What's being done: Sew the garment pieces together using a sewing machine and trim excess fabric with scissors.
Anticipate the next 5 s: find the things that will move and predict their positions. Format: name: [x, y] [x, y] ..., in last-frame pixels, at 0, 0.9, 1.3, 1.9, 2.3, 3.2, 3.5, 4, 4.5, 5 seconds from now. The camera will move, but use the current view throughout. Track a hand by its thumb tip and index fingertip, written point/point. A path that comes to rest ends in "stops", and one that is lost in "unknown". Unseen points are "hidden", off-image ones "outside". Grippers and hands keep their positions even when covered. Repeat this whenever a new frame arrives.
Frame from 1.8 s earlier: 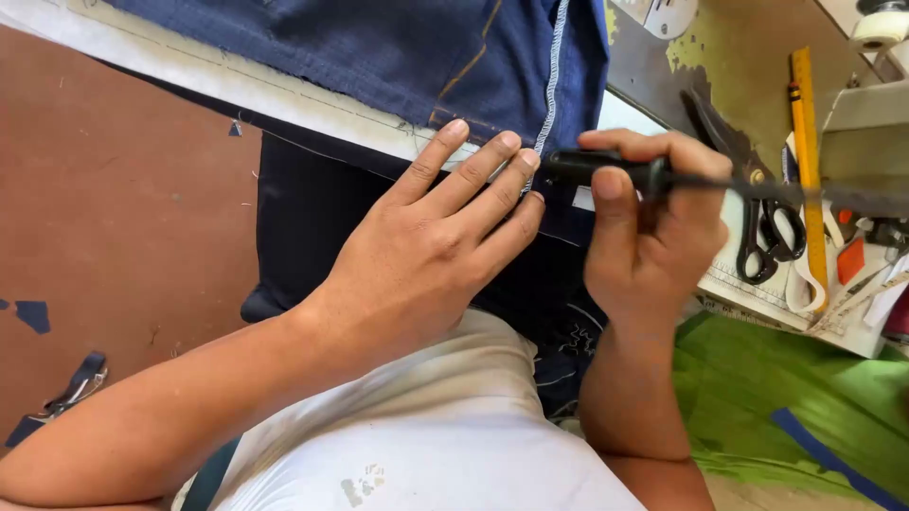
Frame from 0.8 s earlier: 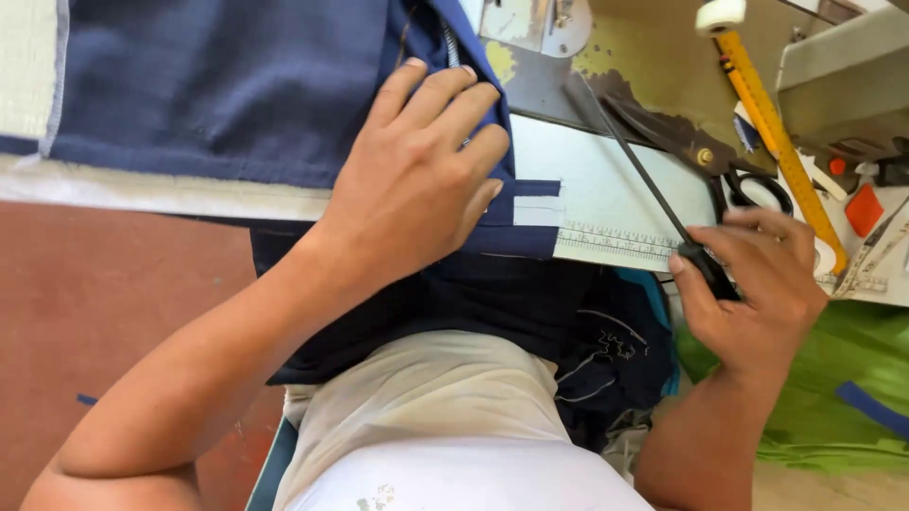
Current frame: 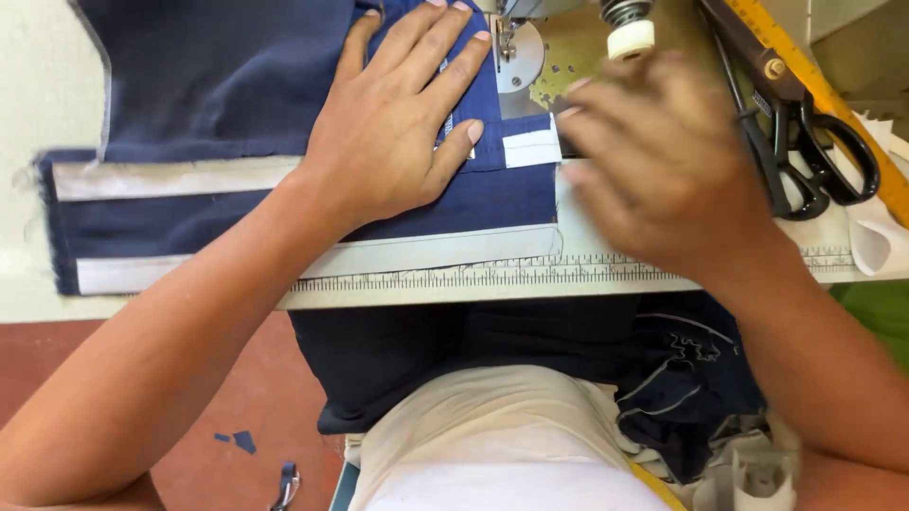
navy garment with white-lined waistband: [277, 114] [275, 65] [286, 68] [303, 92] [310, 81] [295, 56] [318, 64] [313, 107] [283, 116] [291, 117]
left hand: [479, 126]/[483, 39] [478, 91]/[494, 29] [475, 147]/[468, 125] [493, 174]/[471, 145] [377, 140]/[413, 147] [338, 131]/[375, 147] [343, 161]/[368, 187] [336, 209]/[352, 242] [475, 167]/[467, 158] [476, 168]/[471, 161]
right hand: [571, 159]/[565, 116] [508, 193]/[515, 131] [508, 173]/[516, 142] [540, 149]/[532, 151] [549, 144]/[538, 146] [525, 168]/[516, 160] [512, 171]/[507, 170] [504, 174]/[512, 176] [508, 160]/[515, 133] [533, 148]/[525, 127]

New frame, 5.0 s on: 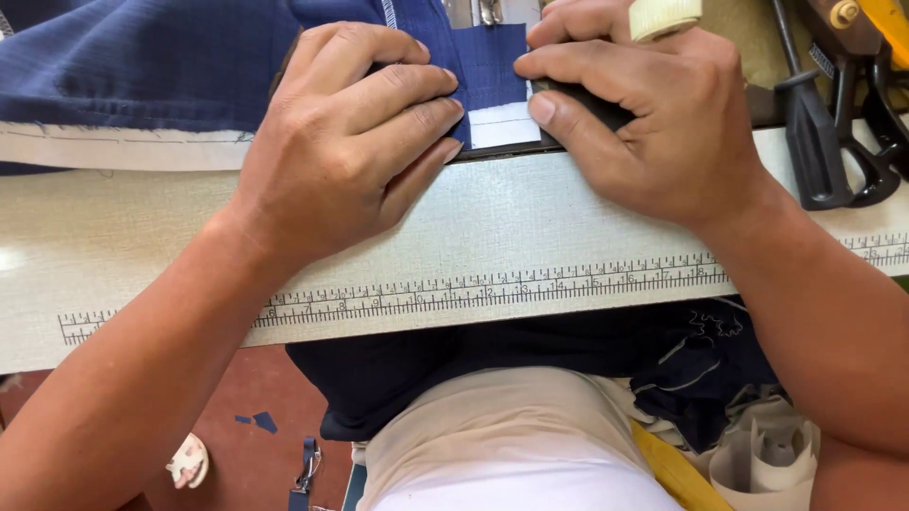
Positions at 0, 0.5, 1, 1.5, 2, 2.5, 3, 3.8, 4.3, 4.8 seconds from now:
navy garment with white-lined waistband: [227, 71] [230, 72] [218, 64] [215, 78] [212, 91] [210, 92] [202, 83] outside outside outside
left hand: [463, 120]/[456, 113] [477, 122]/[461, 105] [474, 121]/[462, 107] [478, 122]/[452, 96] [475, 122]/[454, 89] [462, 131]/[443, 96] [455, 127]/[442, 89] [461, 112]/[442, 44] [439, 94]/[479, 7] [450, 110]/[488, 23]
right hand: [532, 90]/[522, 64] [525, 105]/[519, 70] [506, 110]/[519, 71] [512, 112]/[518, 67] [503, 117]/[521, 73] [503, 115]/[509, 86] [503, 113]/[506, 81] [510, 105]/[518, 70] [506, 110]/[505, 63] [510, 104]/[516, 67]

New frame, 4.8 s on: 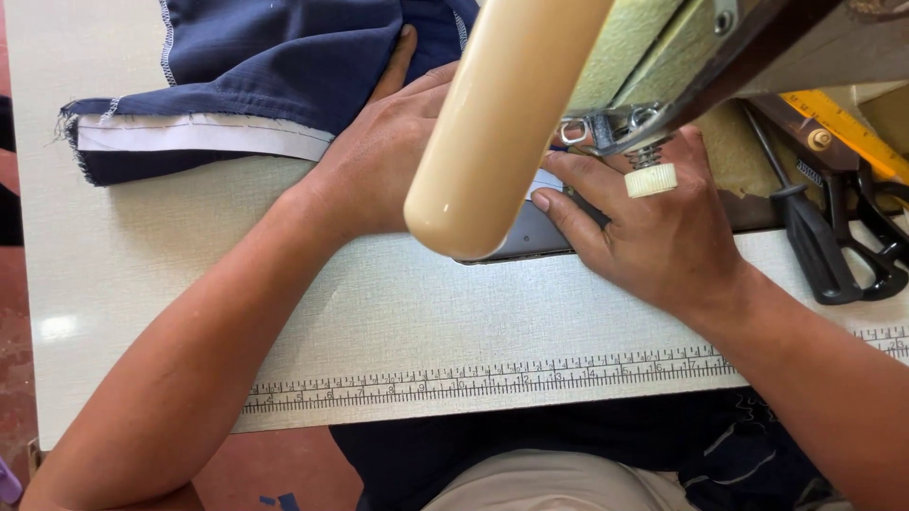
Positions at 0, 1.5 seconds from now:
left hand: [494, 190]/[524, 127] [456, 174]/[478, 142]
right hand: [542, 184]/[546, 157] outside

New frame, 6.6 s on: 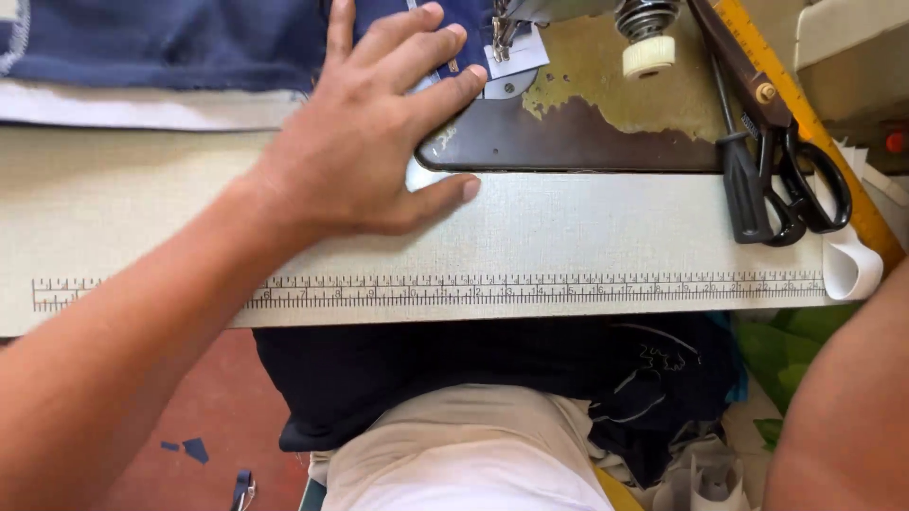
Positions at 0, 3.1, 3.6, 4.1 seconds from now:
navy garment with white-lined waistband: [249, 50] [202, 99] [194, 117] outside
left hand: [474, 179]/[482, 77] [471, 182]/[446, 95] [472, 194]/[441, 92] [287, 297]/[197, 202]

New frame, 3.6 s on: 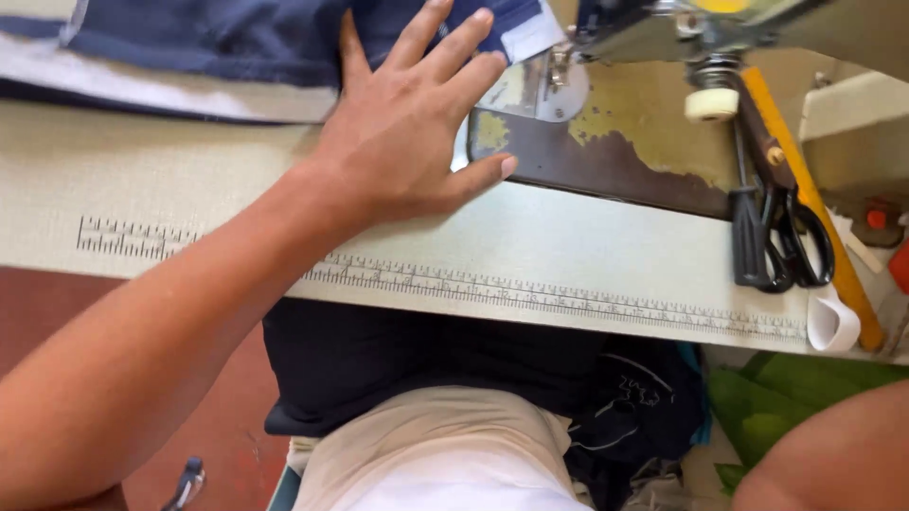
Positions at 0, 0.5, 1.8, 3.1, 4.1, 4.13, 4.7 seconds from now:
navy garment with white-lined waistband: [277, 43] [16, 163] [78, 221] [97, 230] [149, 225] [152, 222] [187, 199]
black tailor's scissors: [777, 170] [777, 170] [802, 213] [652, 237] [505, 375] [505, 375] [533, 349]
left hand: [512, 161]/[498, 67] [325, 228]/[263, 121] [323, 234]/[299, 219] [329, 297]/[307, 293] [350, 214]/[345, 260] [355, 216]/[346, 259] [401, 352]/[369, 264]

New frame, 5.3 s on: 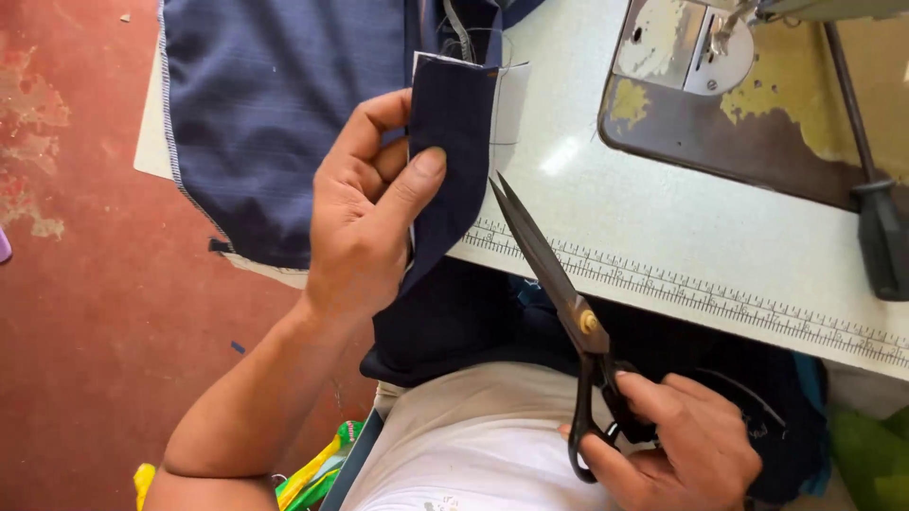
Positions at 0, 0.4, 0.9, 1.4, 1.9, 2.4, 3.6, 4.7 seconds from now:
navy garment with white-lined waistband: [313, 121] [315, 128] [300, 123] [302, 116] [295, 117] [423, 133] [450, 116] [413, 89]
black tailor's scissors: [587, 326] [570, 294] [559, 301] [554, 288] [632, 278] [858, 191] outside outside
left hand: [437, 154]/[435, 103] [449, 169]/[454, 130] [423, 157]/[423, 125] [420, 153]/[427, 116] [423, 164]/[421, 139] [584, 281]/[605, 281] [625, 252]/[633, 241] [617, 198]/[694, 173]
right hand: [560, 413]/[620, 376] [549, 382]/[605, 349] [538, 387]/[598, 352] [529, 376]/[587, 340] [586, 386]/[615, 389] [803, 292]/[851, 257] [635, 269]/[642, 253] [660, 212]/[682, 213]

